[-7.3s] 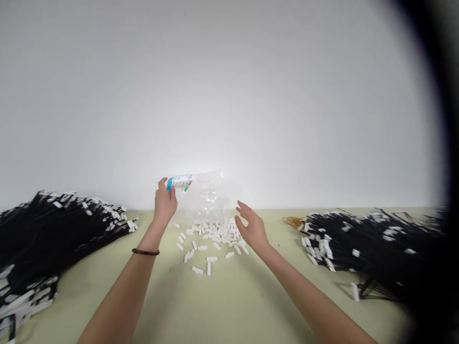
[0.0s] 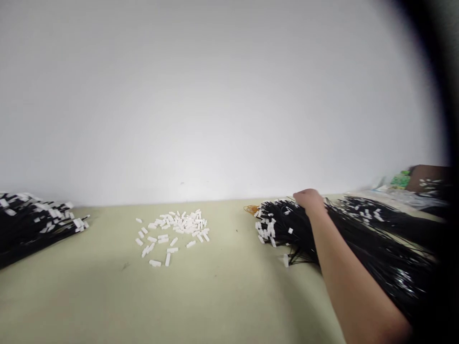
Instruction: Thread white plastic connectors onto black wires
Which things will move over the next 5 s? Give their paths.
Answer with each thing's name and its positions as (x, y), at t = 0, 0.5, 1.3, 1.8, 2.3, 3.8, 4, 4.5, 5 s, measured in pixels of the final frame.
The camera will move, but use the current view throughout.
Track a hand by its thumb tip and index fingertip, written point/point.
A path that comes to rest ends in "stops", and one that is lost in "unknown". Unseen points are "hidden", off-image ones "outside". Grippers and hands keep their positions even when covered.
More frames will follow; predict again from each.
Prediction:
bunch of black wires with white end plug: hidden hidden (156, 264) (152, 264) (170, 306) (170, 298) (171, 299) (169, 303) (168, 302)
single white plastic connector: (191, 245) (191, 245) (191, 245) (191, 245) (191, 245) (183, 248) (183, 250) (181, 252) (177, 246)

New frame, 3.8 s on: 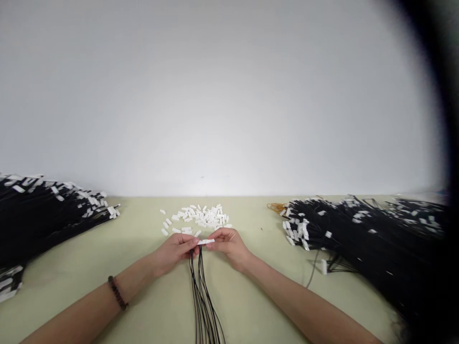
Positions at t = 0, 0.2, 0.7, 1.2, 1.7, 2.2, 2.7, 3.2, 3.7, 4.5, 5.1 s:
bunch of black wires with white end plug: (200, 291) (201, 292) (199, 296) (198, 295) (197, 295) (195, 292) (196, 293) (197, 292) (196, 290) (188, 287) (189, 296)
single white plastic connector: (207, 242) (207, 243) (206, 246) (201, 239) (200, 237) (197, 232) (201, 237) (202, 241) (196, 231) (195, 236) (195, 239)
left hand: (198, 239)/(200, 252) (199, 243)/(201, 254) (199, 246)/(196, 257) (196, 240)/(199, 251) (195, 240)/(197, 249) (192, 233)/(196, 238) (196, 238)/(197, 246) (197, 242)/(198, 250) (191, 233)/(194, 237) (189, 235)/(190, 241) (188, 238)/(190, 245)
right hand: (210, 248)/(211, 240) (210, 250)/(209, 241) (207, 253)/(206, 245) (198, 253)/(198, 258) (200, 251)/(199, 255) (231, 219)/(222, 220) (207, 241)/(205, 235) (209, 244)/(207, 239) (256, 189)/(245, 187) (214, 234)/(218, 242) (203, 253)/(208, 263)

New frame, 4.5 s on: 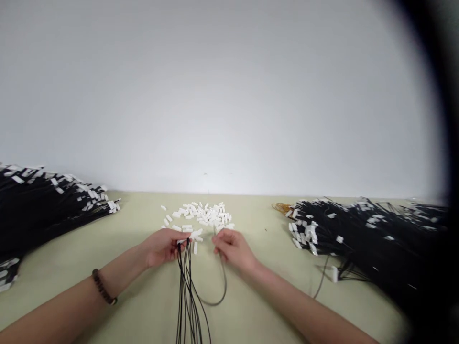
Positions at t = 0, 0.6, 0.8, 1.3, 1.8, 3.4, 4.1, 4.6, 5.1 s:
bunch of black wires with white end plug: (187, 290) (187, 299) (187, 299) (186, 297) (184, 299) (179, 291) (164, 298) (169, 304) (178, 301)
single white plastic connector: (196, 234) (195, 237) (195, 237) (195, 239) (197, 247) (192, 236) (192, 257) (192, 254) (192, 239)
left hand: (190, 233)/(191, 240) (189, 237)/(190, 244) (189, 237)/(191, 244) (190, 240)/(192, 247) (193, 247)/(192, 256) (188, 236)/(184, 246) (187, 254)/(179, 265) (188, 254)/(185, 261) (187, 241)/(186, 252)
right hand: (216, 234)/(220, 242) (204, 254)/(209, 264) (204, 255)/(209, 264) (204, 254)/(209, 265) (207, 258)/(211, 268) (203, 265)/(203, 267) (205, 224)/(192, 220) (212, 233)/(207, 225) (184, 254)/(185, 264)

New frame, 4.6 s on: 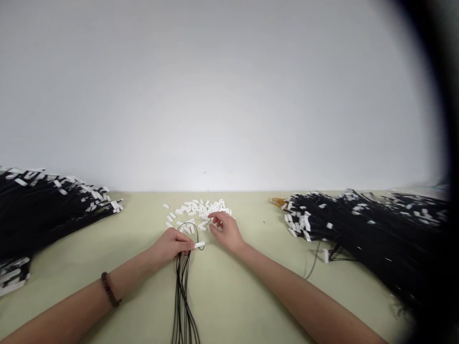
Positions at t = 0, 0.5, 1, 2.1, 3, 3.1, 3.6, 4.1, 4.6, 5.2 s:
bunch of black wires with white end plug: (181, 290) (190, 287) (191, 281) (192, 281) (192, 284) (192, 283) (192, 283) (188, 286) (186, 286) (176, 267)
single white plastic connector: (199, 245) (198, 232) (197, 232) (194, 229) (194, 230) (194, 229) (195, 230) (198, 239) (198, 241) (189, 211)
left hand: (196, 244)/(193, 252) (194, 234)/(193, 244) (193, 233)/(189, 244) (190, 230)/(191, 236) (191, 229)/(192, 238) (192, 230)/(192, 238) (192, 230)/(192, 239) (195, 239)/(193, 246) (196, 241)/(194, 249) (182, 212)/(183, 218)
right hand: (216, 226)/(211, 219) (192, 245)/(193, 255) (197, 250)/(196, 253) (256, 181)/(254, 180) (211, 241)/(209, 246) (211, 240)/(209, 246) (211, 243)/(211, 246) (209, 245)/(209, 248) (209, 248)/(207, 251) (209, 250)/(201, 250)

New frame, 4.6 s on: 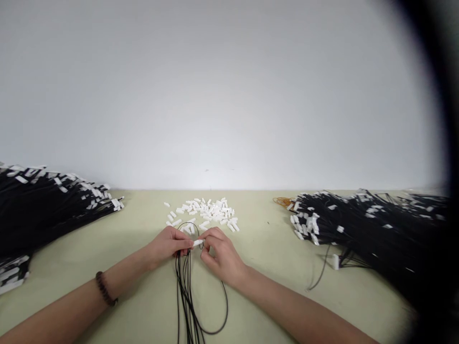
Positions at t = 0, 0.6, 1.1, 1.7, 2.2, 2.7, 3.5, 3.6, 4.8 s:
bunch of black wires with white end plug: (184, 290) (172, 272) (188, 291) (194, 291) (192, 292) (193, 292) (196, 291) (197, 291) (192, 294)
single white plastic connector: (198, 243) (186, 213) (204, 247) (200, 235) (198, 235) (197, 233) (195, 229) (195, 229) (199, 237)
left hand: (195, 243)/(193, 251) (179, 215)/(180, 220) (201, 246)/(196, 257) (196, 236)/(195, 246) (195, 234)/(193, 243) (194, 233)/(193, 241) (193, 229)/(193, 237) (193, 229)/(193, 237) (195, 237)/(193, 248)
right hand: (208, 250)/(207, 254) (209, 253)/(201, 252) (215, 229)/(211, 220) (198, 252)/(196, 260) (228, 223)/(218, 228) (272, 169)/(264, 165) (213, 248)/(213, 254) (213, 248)/(213, 255) (209, 247)/(211, 252)

